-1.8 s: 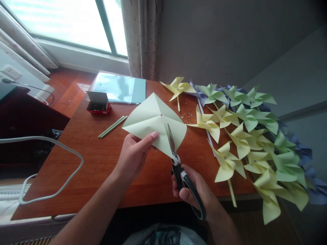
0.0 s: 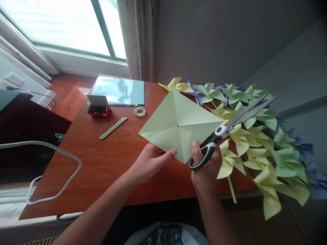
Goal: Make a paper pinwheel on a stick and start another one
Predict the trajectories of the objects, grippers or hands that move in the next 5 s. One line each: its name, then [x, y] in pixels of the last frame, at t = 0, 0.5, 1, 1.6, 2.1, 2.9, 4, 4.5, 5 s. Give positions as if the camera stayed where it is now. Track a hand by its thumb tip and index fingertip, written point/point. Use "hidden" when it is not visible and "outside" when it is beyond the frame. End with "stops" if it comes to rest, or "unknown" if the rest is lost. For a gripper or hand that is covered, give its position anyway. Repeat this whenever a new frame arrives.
light green paper square: [177, 126] [152, 113] [154, 114] [156, 115] stops
black and white scissors: [221, 131] [197, 148] [178, 160] stops
left hand: [180, 152]/[183, 153] [159, 134]/[159, 143] [162, 136]/[161, 148] [163, 138]/[164, 148] stops
right hand: [189, 144]/[194, 141] [200, 168]/[193, 168] [178, 183]/[180, 179] [181, 181]/[180, 179] [182, 181]/[180, 181] [181, 179]/[180, 181] [182, 182]/[181, 182] [181, 180]/[181, 182] [180, 180]/[181, 181]

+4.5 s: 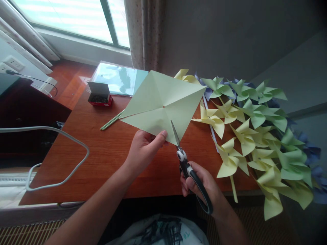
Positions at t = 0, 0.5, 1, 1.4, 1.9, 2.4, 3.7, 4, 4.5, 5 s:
light green paper square: [163, 107] [163, 106] [163, 106] [166, 109] [168, 113] [171, 113] [167, 115] [166, 115] [166, 116] [168, 118]
left hand: [168, 133]/[167, 145] [168, 132]/[168, 144] [168, 132]/[168, 144] [170, 134]/[168, 146] [172, 137]/[169, 147] [175, 139]/[173, 144] [168, 132]/[170, 134] [167, 131]/[169, 128] [168, 131]/[168, 127] [171, 133]/[171, 133]
right hand: [185, 178]/[183, 179] [183, 177]/[184, 178] [182, 177]/[185, 179] [186, 178]/[185, 179] [186, 175]/[184, 177] [185, 174]/[184, 176] [179, 175]/[183, 175] [178, 176]/[183, 176] [182, 178]/[182, 178] [179, 176]/[181, 176]

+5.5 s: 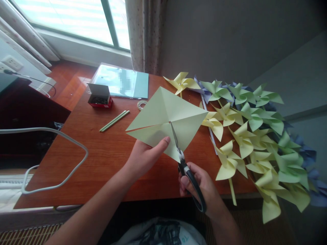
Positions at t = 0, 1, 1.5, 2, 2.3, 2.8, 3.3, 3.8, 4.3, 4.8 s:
light green paper square: [168, 122] [169, 121] [157, 115] [183, 143] [183, 139] [186, 127] [170, 126] [165, 127] [151, 121] [173, 118]
black and white scissors: [182, 159] [182, 158] [187, 166] [233, 126] [227, 127] [234, 129] [219, 132] [206, 136] [198, 147] [189, 152]
left hand: [171, 137]/[170, 135] [170, 137]/[169, 135] [160, 130]/[160, 123] [178, 158]/[183, 153] [175, 147]/[180, 148] [174, 150]/[178, 140] [164, 133]/[173, 131] [173, 139]/[170, 138] [158, 129]/[155, 132] [173, 138]/[168, 146]
right hand: [180, 178]/[181, 179] [177, 178]/[182, 178] [195, 202]/[190, 187] [224, 144]/[219, 143] [211, 146]/[212, 142] [205, 135]/[206, 131] unknown

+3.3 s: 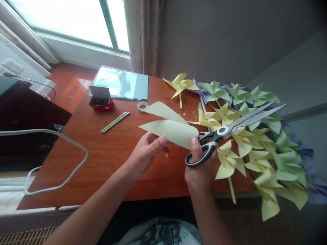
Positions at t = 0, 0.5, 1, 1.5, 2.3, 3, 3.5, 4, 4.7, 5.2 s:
light green paper square: [170, 127] [165, 127] [152, 122] [172, 118] [154, 109] [158, 108] stops
black and white scissors: [218, 132] [205, 135] [197, 147] [189, 151] [182, 164] [181, 162] [179, 160] stops
left hand: [165, 133]/[173, 131] [173, 139]/[170, 138] [159, 129]/[156, 132] [173, 138]/[168, 146] [159, 127]/[158, 130] [165, 130]/[162, 136] stops

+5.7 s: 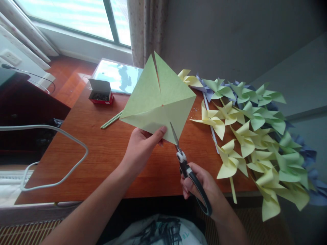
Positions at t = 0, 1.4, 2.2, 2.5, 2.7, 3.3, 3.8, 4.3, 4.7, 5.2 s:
light green paper square: [161, 105] [160, 107] [169, 113] [168, 112] [168, 112] [168, 112] [169, 112] [167, 115] stops
left hand: [168, 128]/[165, 136] [168, 129]/[165, 138] [174, 135]/[168, 145] [174, 135]/[168, 143] [174, 134]/[168, 143] [174, 134]/[169, 142] [174, 134]/[169, 141] [171, 132]/[167, 138] [172, 133]/[169, 139] [172, 133]/[168, 141]
right hand: [183, 179]/[183, 180] [184, 183]/[183, 183] [183, 175]/[182, 178] [182, 174]/[180, 177] [181, 172]/[181, 178] [180, 173]/[181, 177] [179, 173]/[181, 178] [178, 179]/[179, 180] [179, 175]/[179, 179] [179, 175]/[179, 178]

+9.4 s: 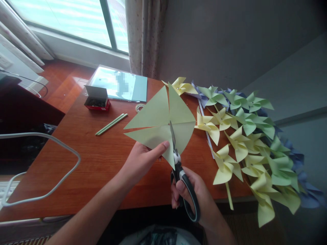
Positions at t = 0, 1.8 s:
light green paper square: [168, 124] [176, 123]
black and white scissors: [177, 158] [218, 133]
left hand: [170, 142]/[167, 149] [181, 154]/[184, 147]
right hand: [175, 182]/[175, 185] [190, 145]/[194, 141]

